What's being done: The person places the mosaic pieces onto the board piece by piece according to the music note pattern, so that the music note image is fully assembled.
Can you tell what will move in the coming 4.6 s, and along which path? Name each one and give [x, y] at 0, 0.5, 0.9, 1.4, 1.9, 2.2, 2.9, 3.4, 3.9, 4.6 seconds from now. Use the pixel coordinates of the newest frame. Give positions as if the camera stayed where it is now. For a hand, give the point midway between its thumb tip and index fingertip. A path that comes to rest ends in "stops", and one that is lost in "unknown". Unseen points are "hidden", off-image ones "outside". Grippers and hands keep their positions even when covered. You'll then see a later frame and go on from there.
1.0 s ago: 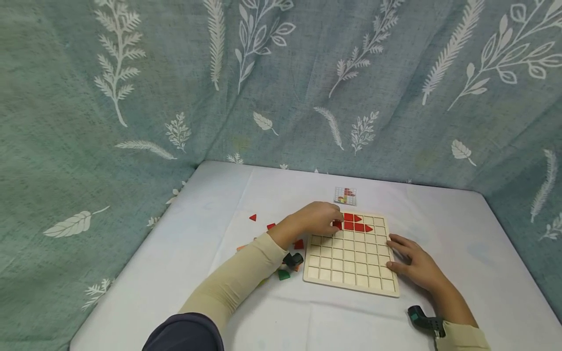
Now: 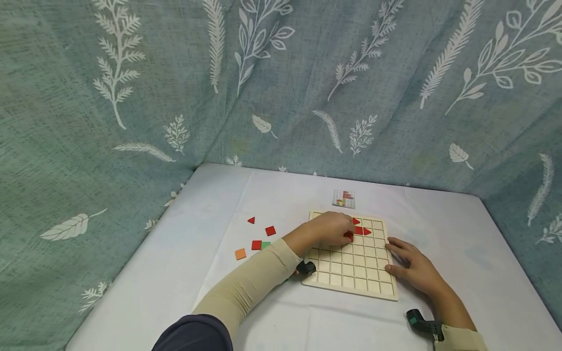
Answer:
red square tile: [270, 231] [270, 231] [270, 231] [270, 231] [272, 230] [272, 229] [274, 228] [300, 223] [323, 224] [347, 231]
left hand: [339, 238] [340, 240] [335, 241] [327, 236] [288, 227] [273, 225] [263, 229] [290, 226] [314, 227] [334, 232]

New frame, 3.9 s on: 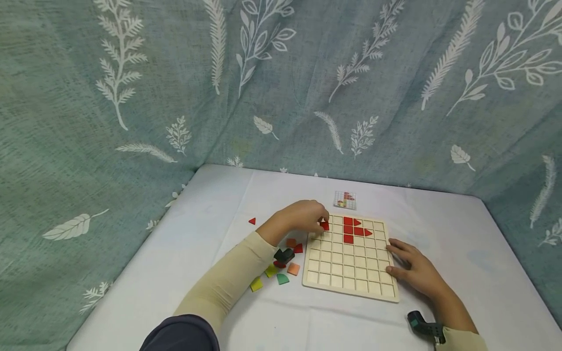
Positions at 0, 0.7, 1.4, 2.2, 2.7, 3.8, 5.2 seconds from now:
red square tile: [324, 225] [348, 232] [359, 238] stops
left hand: [315, 228] [335, 233] [346, 239] [346, 240] [352, 242] [338, 240] [250, 245]

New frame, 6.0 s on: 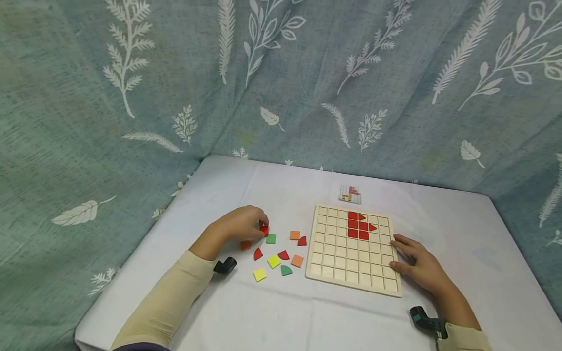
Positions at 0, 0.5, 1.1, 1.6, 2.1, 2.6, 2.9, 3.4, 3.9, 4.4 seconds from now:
red square tile: [264, 230] [301, 221] [339, 227] [361, 227] [371, 232] [377, 237] stops
left hand: [256, 231] [291, 225] [329, 228] [352, 230] [363, 233] [367, 238] stops

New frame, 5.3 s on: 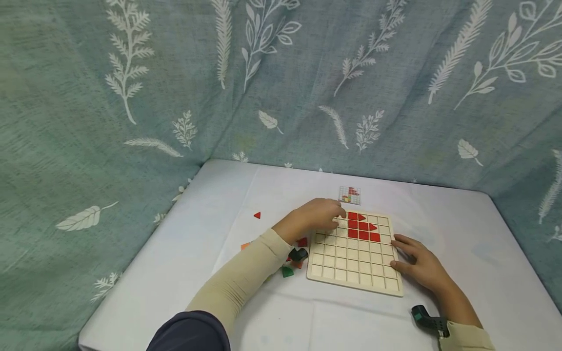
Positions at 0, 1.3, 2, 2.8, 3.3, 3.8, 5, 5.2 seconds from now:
red triangle tile: [257, 214] [258, 213] [260, 213] [298, 213] [325, 213] [353, 220] [385, 232] [388, 235]
left hand: [330, 221] [250, 213] [250, 217] [288, 215] [316, 216] [345, 223] [374, 238] [375, 239]

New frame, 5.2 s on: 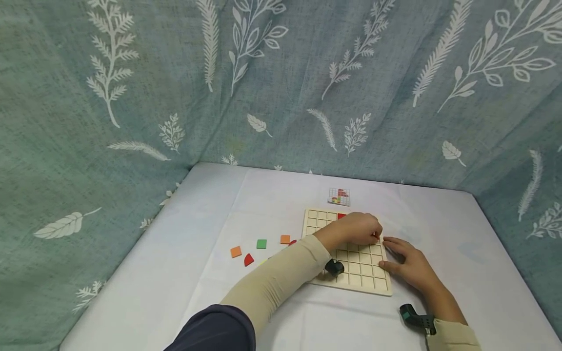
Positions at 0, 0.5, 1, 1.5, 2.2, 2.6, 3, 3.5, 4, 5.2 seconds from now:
orange square tile: [235, 252] [235, 252] [235, 252] [235, 252] [235, 252] [235, 252] [235, 252] [235, 252] [237, 250] [257, 238]
left hand: [364, 240] [362, 242] [358, 240] [359, 239] [323, 230] [294, 228] [267, 230] [242, 234] [229, 248] [248, 241]

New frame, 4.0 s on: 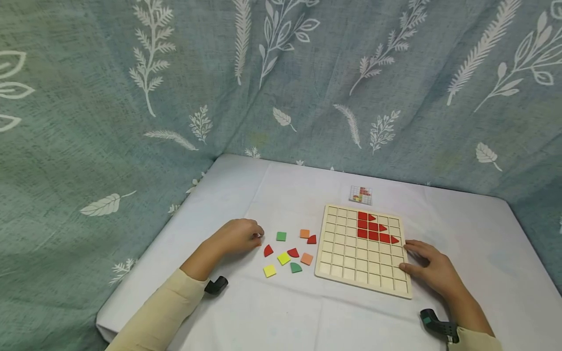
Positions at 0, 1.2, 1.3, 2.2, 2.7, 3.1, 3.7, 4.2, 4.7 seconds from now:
orange square tile: [257, 241] [277, 231] [283, 229] [352, 241] [364, 243] stops
left hand: [250, 239] [268, 233] [276, 231] [342, 243] [353, 243] [353, 243] [354, 245] [353, 243] [343, 237]

